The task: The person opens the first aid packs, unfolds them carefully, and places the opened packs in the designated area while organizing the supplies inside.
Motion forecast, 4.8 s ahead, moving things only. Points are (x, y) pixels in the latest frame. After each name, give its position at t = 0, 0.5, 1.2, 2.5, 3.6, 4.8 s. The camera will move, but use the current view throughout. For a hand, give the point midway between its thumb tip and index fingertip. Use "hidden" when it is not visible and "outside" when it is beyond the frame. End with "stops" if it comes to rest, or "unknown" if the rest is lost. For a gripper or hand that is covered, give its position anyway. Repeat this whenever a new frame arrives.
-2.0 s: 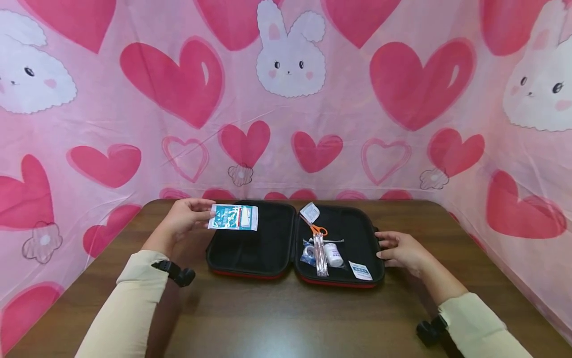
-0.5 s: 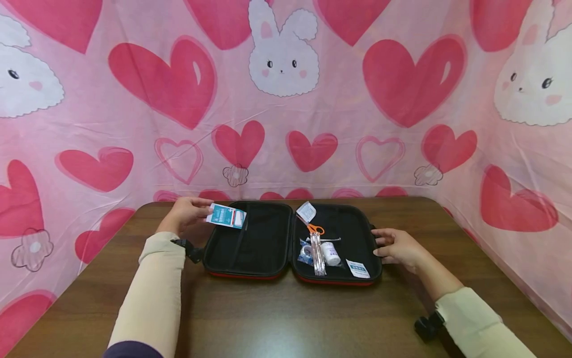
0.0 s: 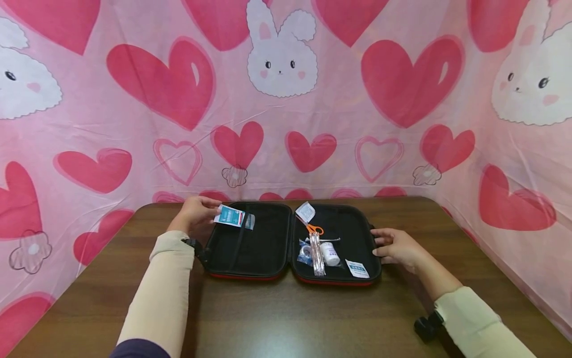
teal and white flat packet: (235, 218) (241, 218) (251, 219) (263, 219) stops
left hand: (218, 208) (225, 214) (237, 214) (243, 213) (266, 217) (316, 238)

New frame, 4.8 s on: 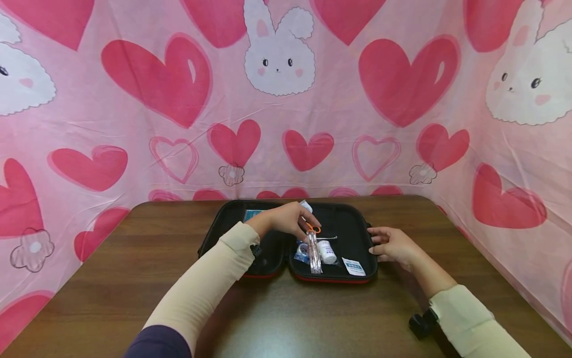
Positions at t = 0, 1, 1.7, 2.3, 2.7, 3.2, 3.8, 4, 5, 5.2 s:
clear pack of cotton swabs: (314, 253) (310, 248) (303, 239) (289, 234) (275, 227) (259, 224) (235, 224) (228, 223) (219, 230) (217, 230)
left hand: (313, 236) (309, 234) (297, 225) (279, 219) (265, 216) (246, 213) (220, 215) (213, 215) (205, 228) (203, 229)

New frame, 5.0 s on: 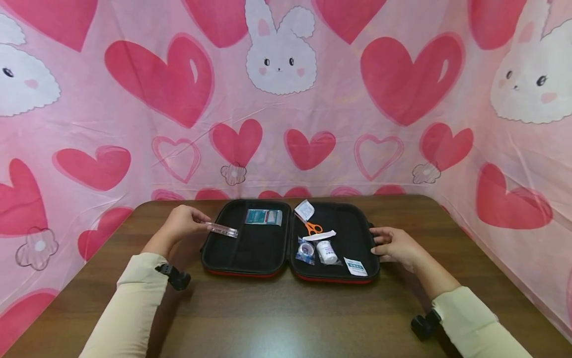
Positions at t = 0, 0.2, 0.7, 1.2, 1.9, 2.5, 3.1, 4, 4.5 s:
clear pack of cotton swabs: (221, 230) (219, 229) (226, 223) (243, 225) (246, 230) (258, 232) stops
left hand: (207, 227) (205, 229) (212, 224) (228, 223) (228, 229) (238, 227) (240, 230) (239, 230) (241, 221)

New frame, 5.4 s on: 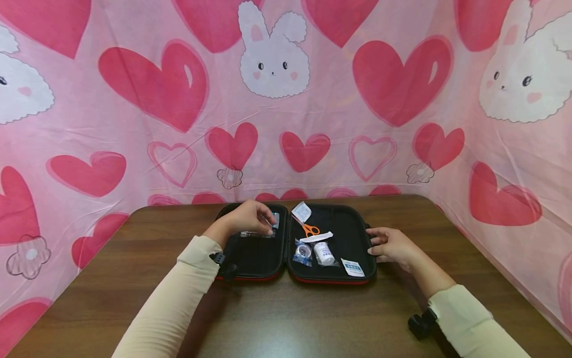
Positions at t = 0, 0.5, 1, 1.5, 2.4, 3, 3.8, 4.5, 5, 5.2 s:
tape roll in clear blue wrapper: (303, 254) (303, 254) (303, 254) (305, 251) (288, 239) (261, 238) (232, 239) (216, 240) (222, 241) (226, 243)
left hand: (272, 231) (292, 243) (303, 249) (304, 252) (286, 240) (259, 228) (225, 230) (209, 234) (214, 238) (221, 241)

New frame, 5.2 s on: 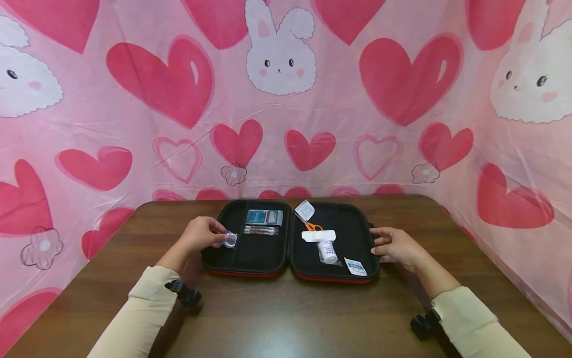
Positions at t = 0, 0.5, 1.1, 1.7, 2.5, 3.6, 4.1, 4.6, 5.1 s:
tape roll in clear blue wrapper: (230, 240) (237, 243) (247, 241) (251, 243) stops
left hand: (224, 238) (231, 243) (236, 245) (233, 238) (255, 231) (300, 232) (308, 234) (310, 239) (308, 234)

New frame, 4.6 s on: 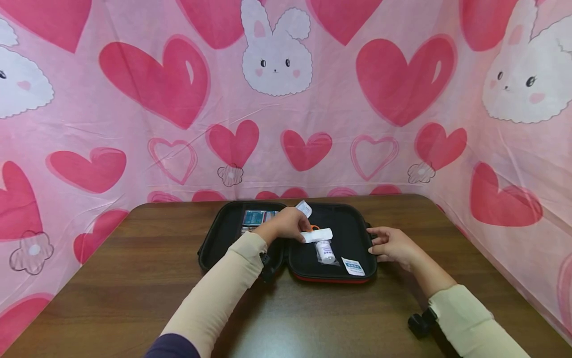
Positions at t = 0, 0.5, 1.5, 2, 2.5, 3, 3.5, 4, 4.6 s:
white wrapped adhesive bandage: (316, 236) (314, 234) (290, 227) (274, 226) (258, 234) (236, 242) (214, 247) (207, 252) (226, 257)
left hand: (307, 239) (305, 234) (278, 226) (261, 224) (243, 233) (221, 241) (199, 245) (192, 249) (213, 253)

